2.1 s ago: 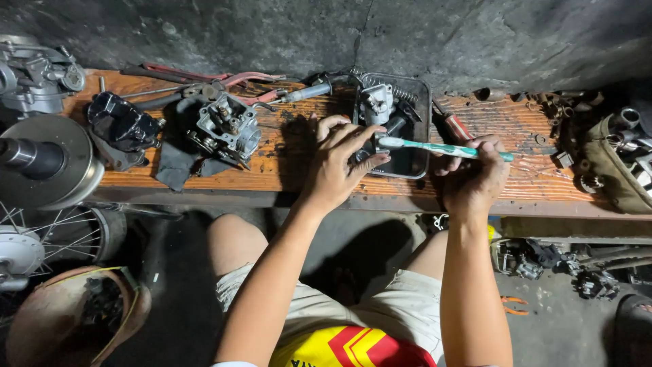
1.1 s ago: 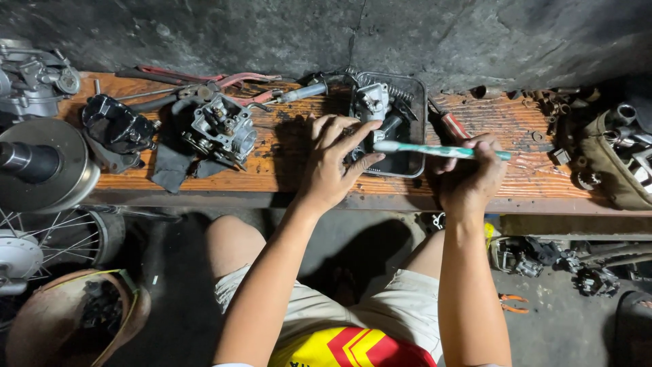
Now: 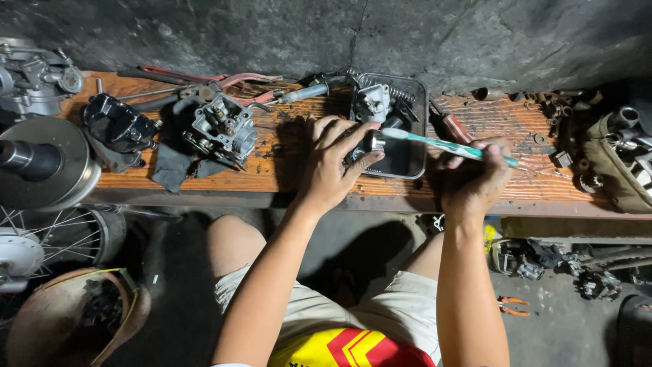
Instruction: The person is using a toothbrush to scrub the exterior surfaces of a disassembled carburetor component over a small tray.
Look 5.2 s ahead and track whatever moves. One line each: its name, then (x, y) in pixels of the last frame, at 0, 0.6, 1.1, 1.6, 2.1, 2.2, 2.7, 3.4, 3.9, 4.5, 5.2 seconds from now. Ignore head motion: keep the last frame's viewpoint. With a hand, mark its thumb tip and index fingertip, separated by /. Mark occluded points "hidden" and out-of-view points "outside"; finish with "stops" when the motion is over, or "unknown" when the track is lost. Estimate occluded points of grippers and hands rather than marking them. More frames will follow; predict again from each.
green and white toothbrush: (449, 147) (446, 149) (442, 158) (441, 151) (441, 140) (440, 145) (439, 139) (439, 137) (438, 140) (434, 139) (451, 153)
left hand: (379, 155)/(377, 123) (379, 155)/(377, 123) (374, 154)/(376, 124) (375, 154)/(367, 114) (375, 154)/(366, 124) (378, 155)/(368, 122) (372, 149)/(367, 120) (372, 149)/(367, 119) (372, 149)/(366, 116) (368, 145)/(364, 120) (372, 151)/(369, 117)
right hand: (490, 145)/(477, 149) (491, 146)/(477, 148) (476, 146)/(464, 157) (491, 146)/(468, 148) (486, 143)/(470, 142) (487, 146)/(470, 144) (486, 146)/(467, 142) (486, 141)/(466, 139) (485, 143)/(468, 142) (479, 144)/(460, 143) (497, 146)/(478, 153)

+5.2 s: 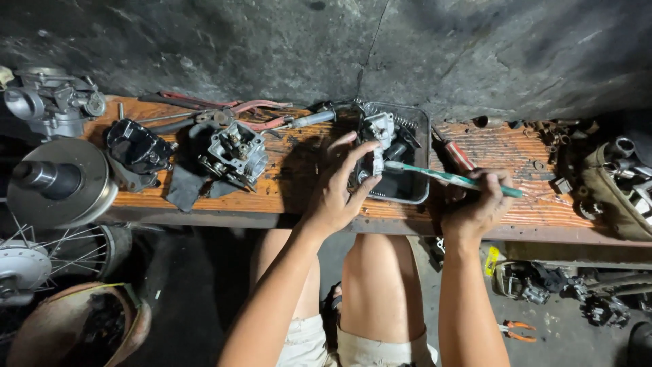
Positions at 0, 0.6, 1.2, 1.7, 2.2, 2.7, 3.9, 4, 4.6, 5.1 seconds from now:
green and white toothbrush: (453, 178) (457, 169) (434, 176) (442, 178) (438, 175) (434, 172) (443, 171) (451, 168) (446, 179) (446, 186)
left hand: (378, 177)/(376, 145) (383, 186)/(374, 154) (380, 183)/(375, 156) (380, 184)/(376, 155) (379, 184)/(375, 155) (377, 185)/(370, 158) (377, 183)/(368, 158) (378, 184)/(370, 160) (376, 181)/(372, 153) (376, 175)/(371, 144)
right hand: (497, 173)/(480, 179) (505, 176)/(486, 172) (474, 177)/(458, 177) (482, 177)/(466, 180) (480, 176)/(464, 176) (477, 175)/(459, 176) (484, 173)/(471, 178) (489, 175)/(477, 177) (486, 179)/(474, 183) (489, 179)/(474, 185)

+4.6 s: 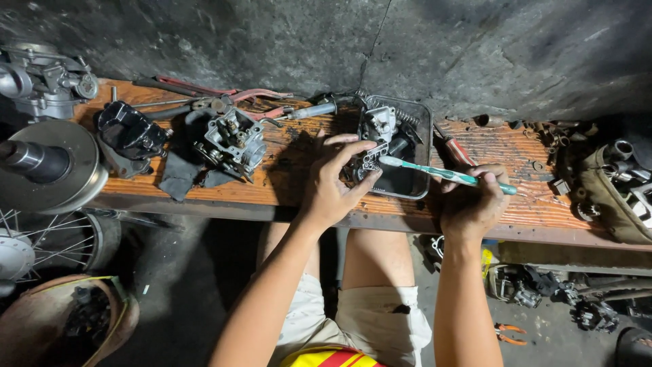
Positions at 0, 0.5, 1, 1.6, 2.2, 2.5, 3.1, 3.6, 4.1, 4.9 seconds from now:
green and white toothbrush: (448, 174) (447, 182) (461, 185) (454, 169) (450, 164) (453, 169) (451, 173) (452, 168) (458, 168) (451, 172)
left hand: (378, 173)/(375, 144) (378, 167)/(374, 135) (376, 170)/(375, 149) (380, 169)/(377, 145) (380, 169)/(371, 151) (378, 168)/(372, 153) (377, 170)/(370, 156) (377, 170)/(369, 159) (378, 171)/(364, 164) (380, 168)/(364, 164)
right hand: (489, 175)/(476, 179) (490, 176)/(475, 183) (504, 182)/(488, 187) (500, 174)/(482, 172) (492, 169)/(476, 169) (498, 173)/(484, 174) (501, 175)/(483, 176) (495, 170)/(480, 175) (504, 173)/(487, 174) (495, 173)/(480, 177)

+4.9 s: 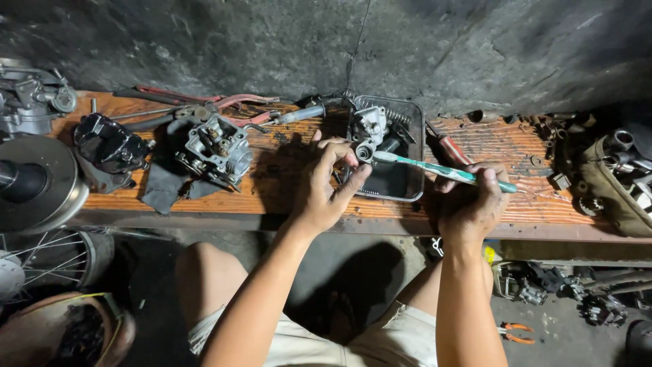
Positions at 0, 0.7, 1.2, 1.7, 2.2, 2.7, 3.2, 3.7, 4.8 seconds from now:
green and white toothbrush: (445, 171) (438, 172) (440, 168) (438, 172) (449, 172) (450, 176) (454, 179) (438, 179) (439, 183)
left hand: (370, 170)/(352, 168) (375, 169)/(368, 139) (375, 169)/(366, 141) (375, 171)/(370, 142) (375, 169)/(370, 141) (375, 173)/(366, 145) (374, 172)/(368, 151) (374, 174)/(365, 146) (372, 172)/(363, 156)
right hand: (490, 171)/(475, 176) (482, 173)/(469, 176) (486, 167)/(469, 172) (480, 169)/(469, 174) (495, 174)/(479, 175) (496, 170)/(479, 175) (502, 175)/(484, 181) (481, 175)/(466, 181) (469, 169)/(457, 182)

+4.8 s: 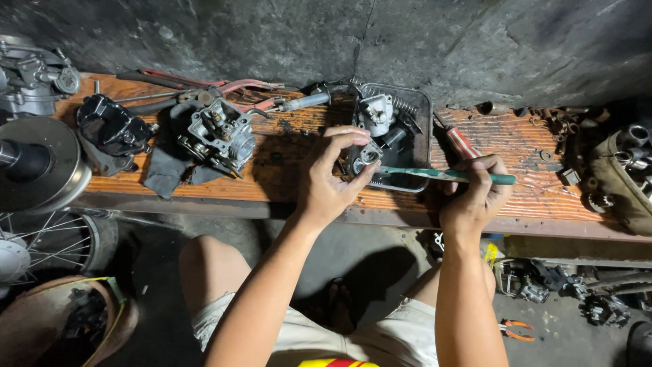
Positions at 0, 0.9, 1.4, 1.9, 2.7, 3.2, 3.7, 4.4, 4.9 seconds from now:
green and white toothbrush: (445, 174) (449, 163) (446, 161) (453, 167) (457, 167) (450, 157) (449, 172) (455, 158) (456, 165)
left hand: (378, 161)/(368, 144) (380, 163)/(373, 142) (380, 164)/(370, 145) (376, 162)/(368, 142) (375, 159)/(367, 136) (378, 161)/(372, 134) (376, 163)/(374, 125) (376, 167)/(375, 138) (376, 160)/(377, 133)
right hand: (477, 160)/(464, 174) (495, 166)/(482, 168) (492, 161)/(476, 163) (501, 165)/(485, 172) (507, 165)/(500, 172) (501, 161)/(485, 163) (488, 159)/(468, 170) (509, 166)/(486, 162) (508, 167)/(488, 168)

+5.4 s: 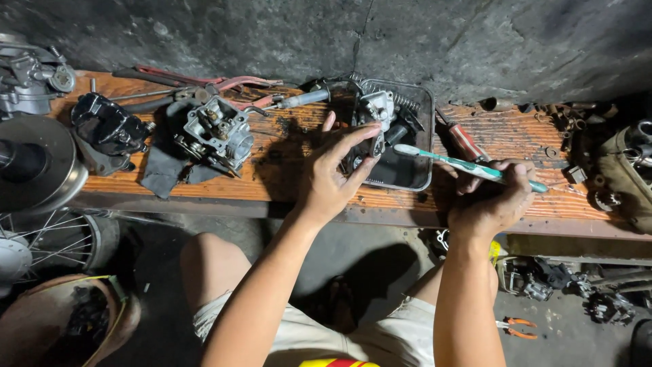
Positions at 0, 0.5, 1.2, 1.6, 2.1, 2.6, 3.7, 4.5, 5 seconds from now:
green and white toothbrush: (470, 168) (445, 160) (435, 158) (461, 162) stops
left hand: (377, 159)/(380, 132) (378, 158)/(374, 137) (373, 156)/(366, 142) (373, 160)/(362, 142) (371, 157)/(365, 134) (369, 165)/(362, 142) stops
right hand: (520, 168)/(500, 171) (452, 148)/(486, 138) (442, 162)/(460, 140) (381, 172)/(389, 147) (398, 159)/(398, 159) (398, 153)/(400, 154) (385, 158)/(398, 138) (394, 152)/(395, 153) (409, 152)/(406, 145)

